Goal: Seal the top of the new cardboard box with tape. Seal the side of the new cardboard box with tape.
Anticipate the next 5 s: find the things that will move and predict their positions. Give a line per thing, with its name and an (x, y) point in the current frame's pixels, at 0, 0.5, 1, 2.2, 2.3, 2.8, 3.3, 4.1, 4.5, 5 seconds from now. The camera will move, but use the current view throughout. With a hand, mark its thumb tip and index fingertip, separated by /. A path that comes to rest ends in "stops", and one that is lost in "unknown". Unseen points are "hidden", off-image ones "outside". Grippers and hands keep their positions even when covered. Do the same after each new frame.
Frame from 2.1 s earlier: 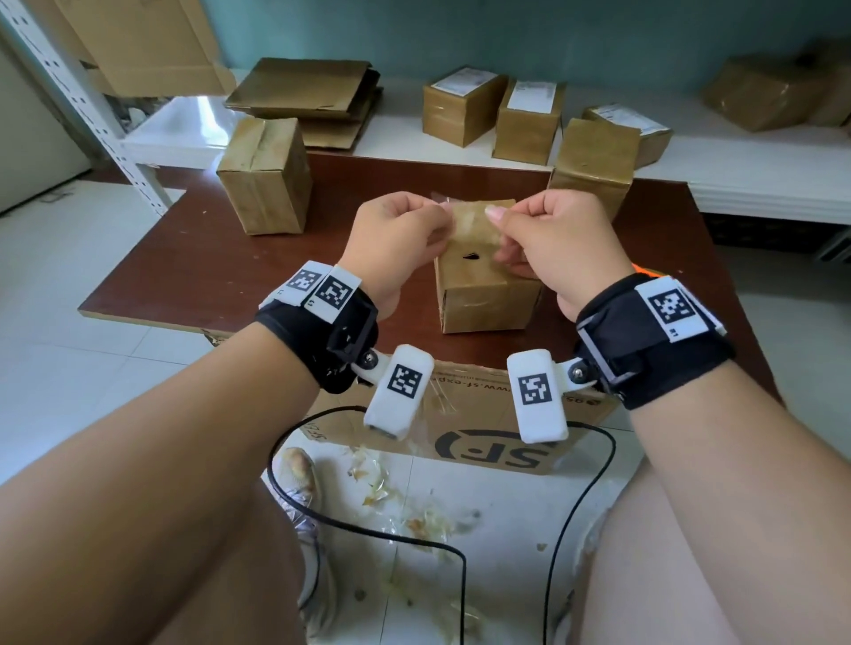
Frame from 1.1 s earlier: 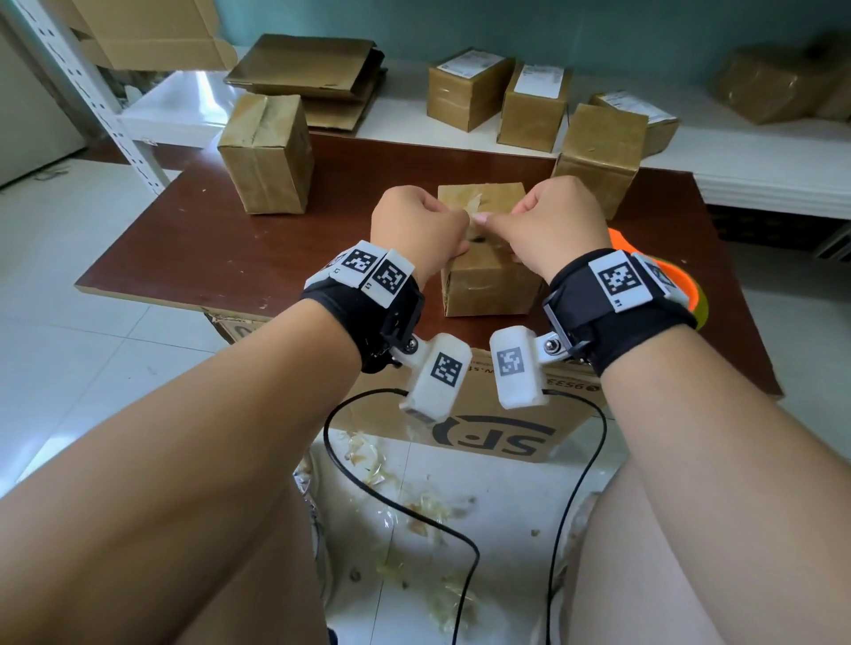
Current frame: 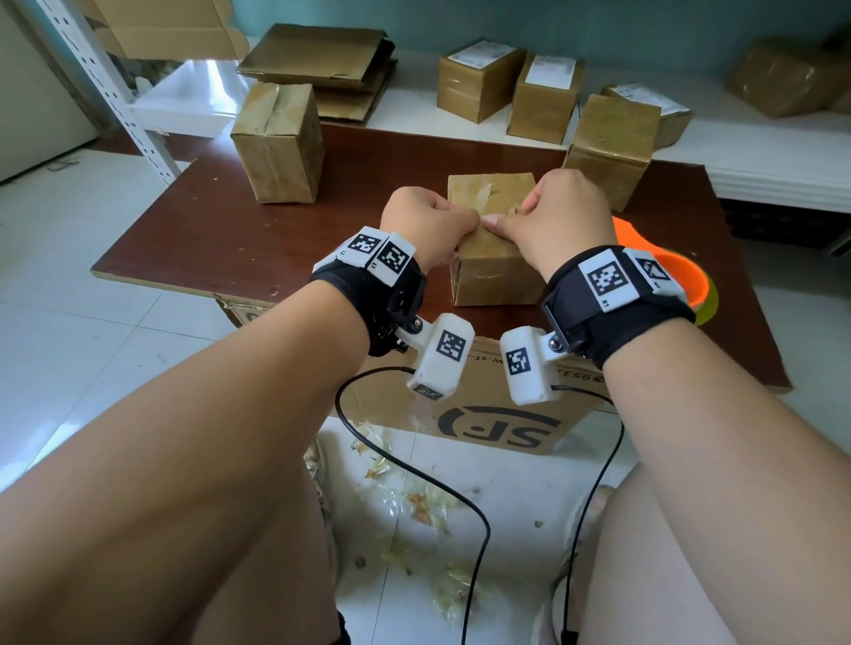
small brown cardboard box: (495, 242) (492, 239) (481, 95) (507, 160) (506, 180) (518, 262) stops
blue and orange tape dispenser: (672, 273) (672, 273) (672, 273) (672, 273) (672, 273) (693, 267) (665, 262) (684, 276) (634, 297) (674, 349)
left hand: (469, 219)/(465, 229) (464, 215)/(457, 239) (429, 124)/(457, 148) (493, 152)/(475, 187) (482, 156)/(462, 204) (443, 170)/(432, 195) (504, 199)/(476, 248) (545, 151)/(542, 221) (510, 178)/(522, 210) (531, 228)/(538, 248)
right hand: (482, 211)/(526, 215) (504, 200)/(519, 251) (465, 184)/(552, 84) (523, 156)/(520, 160) (514, 172)/(516, 181) (559, 224)/(596, 225) (626, 247)/(637, 272) (612, 208)/(575, 234) (591, 238)/(590, 298) (567, 256)/(627, 308)

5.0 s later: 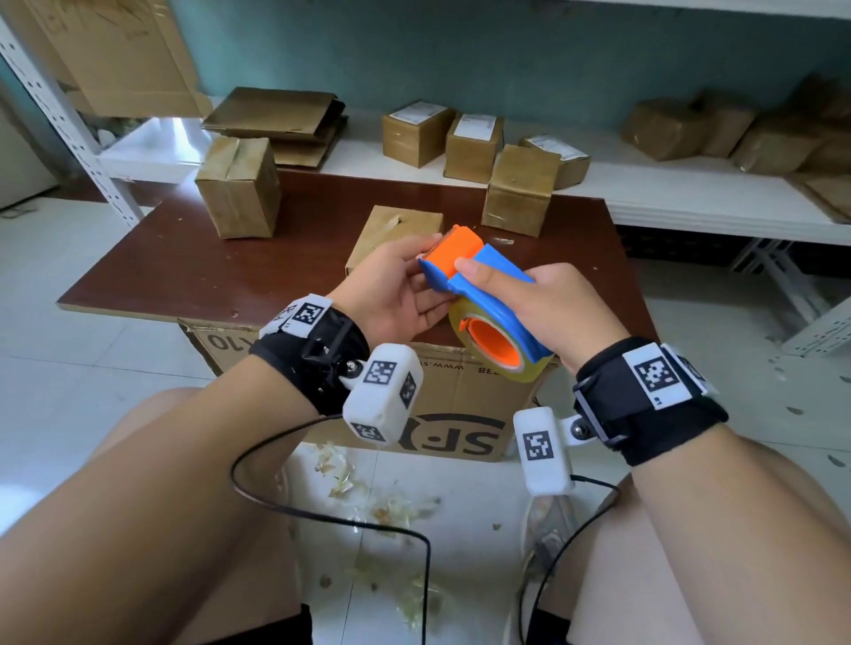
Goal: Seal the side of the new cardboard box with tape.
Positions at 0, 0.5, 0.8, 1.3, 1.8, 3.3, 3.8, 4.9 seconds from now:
blue and orange tape dispenser: (487, 301) (470, 299) (469, 299) (471, 303) (476, 299) (487, 244) (452, 253) (447, 273)
left hand: (442, 245)/(449, 260) (422, 253)/(435, 264) (420, 254)/(432, 263) (381, 237)/(386, 246) (417, 226)/(418, 245) (456, 200)/(456, 216) (401, 183)/(355, 157) (387, 199)/(376, 208)
right hand: (459, 261)/(514, 302) (444, 278)/(524, 311) (439, 293)/(515, 318) (437, 324)/(522, 328) (439, 297)/(521, 313) (444, 232)/(507, 266) (416, 254)/(486, 279) (418, 279)/(500, 299)

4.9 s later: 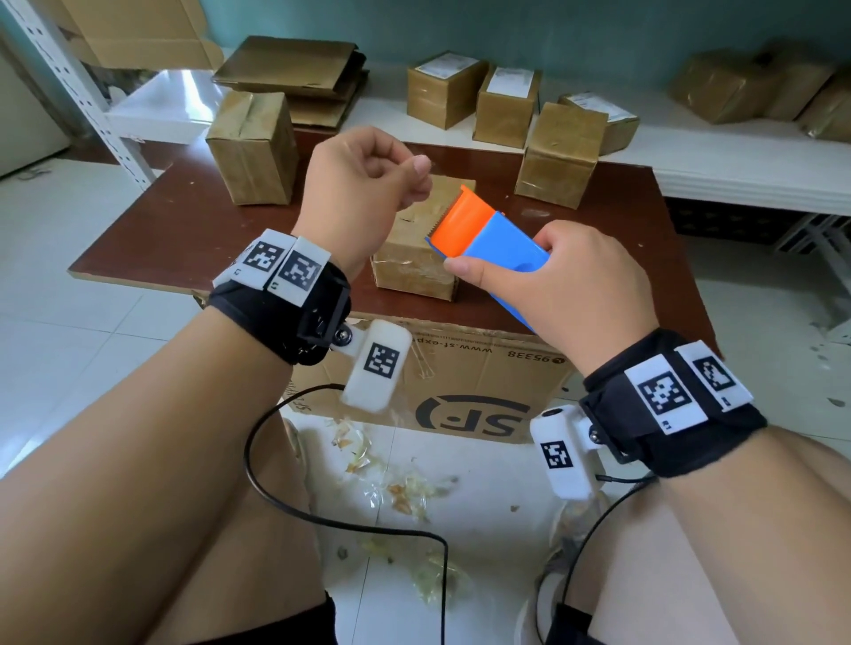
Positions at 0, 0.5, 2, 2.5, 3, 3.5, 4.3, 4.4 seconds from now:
small brown cardboard box: (420, 239) (420, 239) (420, 239) (420, 239) (420, 239) (455, 260) (453, 275) (449, 275)
blue and orange tape dispenser: (495, 250) (513, 266) (602, 258) stops
piece of clear tape: hidden hidden (434, 209) (463, 200) (466, 181) (514, 200) (484, 210) (486, 211)
left hand: (420, 161)/(408, 172) (450, 190)/(446, 195) (415, 212)/(419, 199) (460, 204)/(462, 195) (480, 194)/(375, 123) (452, 224)/(469, 221) (451, 233)/(446, 232) (449, 232)/(446, 233)
right hand: (456, 256)/(548, 280) (469, 268)/(561, 294) (485, 227)/(499, 213) (464, 192)/(473, 197) (485, 170)/(484, 182) (516, 200)/(520, 201) (485, 234)/(492, 219) (488, 234)/(494, 220)

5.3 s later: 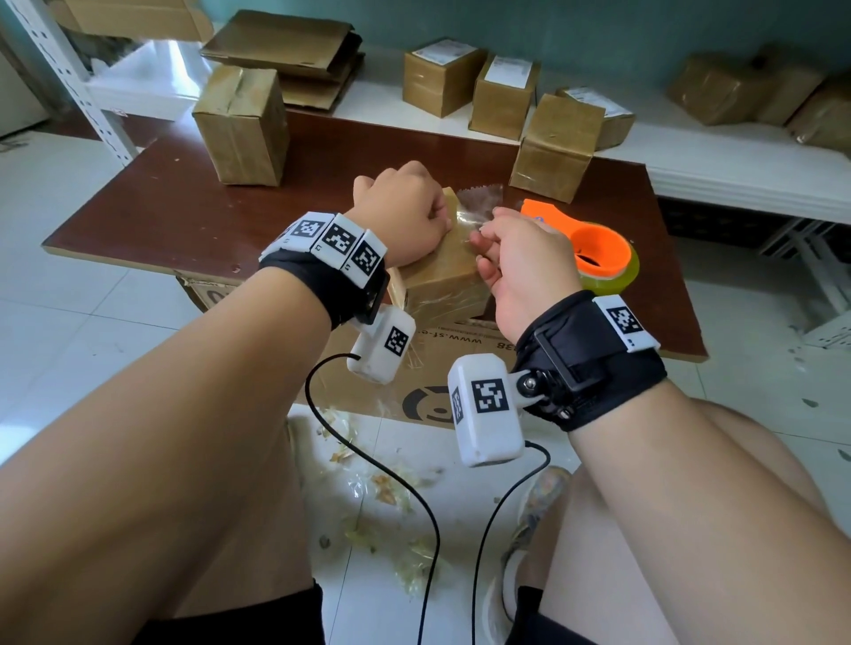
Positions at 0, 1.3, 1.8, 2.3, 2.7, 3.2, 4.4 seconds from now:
piece of clear tape: (479, 205) (466, 164) (454, 159) (456, 196) (458, 168) (453, 195) (443, 229)
left hand: (448, 212)/(442, 225) (449, 159)/(447, 162) (435, 151)/(436, 158) (412, 161)/(409, 154) (435, 165)/(441, 182) (434, 184)/(433, 186) (422, 219)/(416, 198)
right hand: (485, 236)/(493, 210) (472, 181)/(485, 164) (471, 177)/(465, 180) (480, 186)/(478, 174) (474, 176)/(476, 149) (469, 187)/(466, 204) (463, 213)/(464, 226)

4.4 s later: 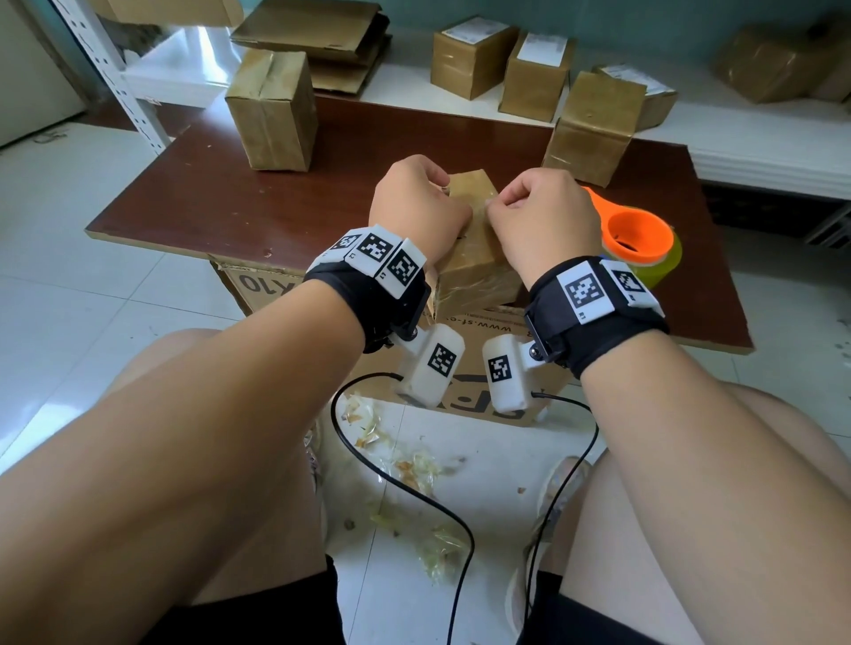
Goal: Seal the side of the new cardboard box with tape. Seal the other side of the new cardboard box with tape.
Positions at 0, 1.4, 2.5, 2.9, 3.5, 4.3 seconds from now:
small brown cardboard box: (473, 246) (494, 163) (475, 220) (484, 227) (491, 200) (509, 172)
blue and orange tape dispenser: (633, 237) (633, 237) (633, 237) (588, 233) (636, 211) (588, 225)
left hand: (455, 203)/(448, 181) (515, 167)/(474, 110) (466, 164)/(425, 186) (421, 161)/(415, 182) (522, 224)/(527, 234) (493, 139)/(511, 160)
right hand: (497, 196)/(498, 210) (525, 132)/(548, 186) (493, 169)/(491, 192) (582, 194)/(598, 203) (611, 202)/(627, 244) (537, 180)/(589, 244)

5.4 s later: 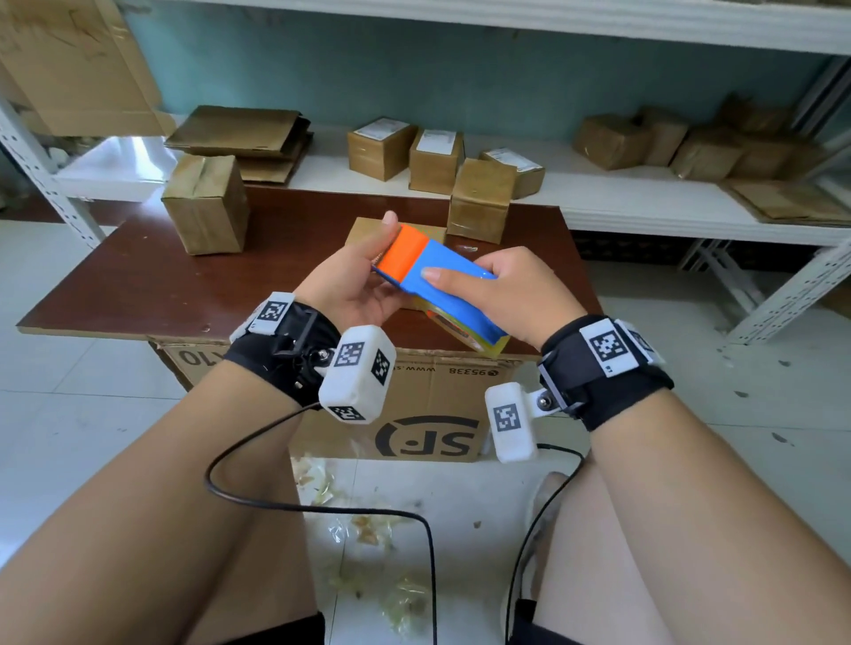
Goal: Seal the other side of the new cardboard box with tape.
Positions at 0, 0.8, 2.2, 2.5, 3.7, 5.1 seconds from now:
blue and orange tape dispenser: (444, 286) (416, 274) (450, 314) (442, 318) (475, 304) (469, 206)
left hand: (394, 212)/(409, 247) (379, 229)/(383, 242) (401, 270)/(410, 276) (393, 274)/(400, 278) (417, 252)/(411, 257) (356, 178)/(325, 189)
right hand: (427, 269)/(486, 297) (402, 265)/(468, 288) (425, 297)/(502, 318) (417, 303)/(497, 321) (451, 292)/(529, 315) (507, 174)/(472, 189)

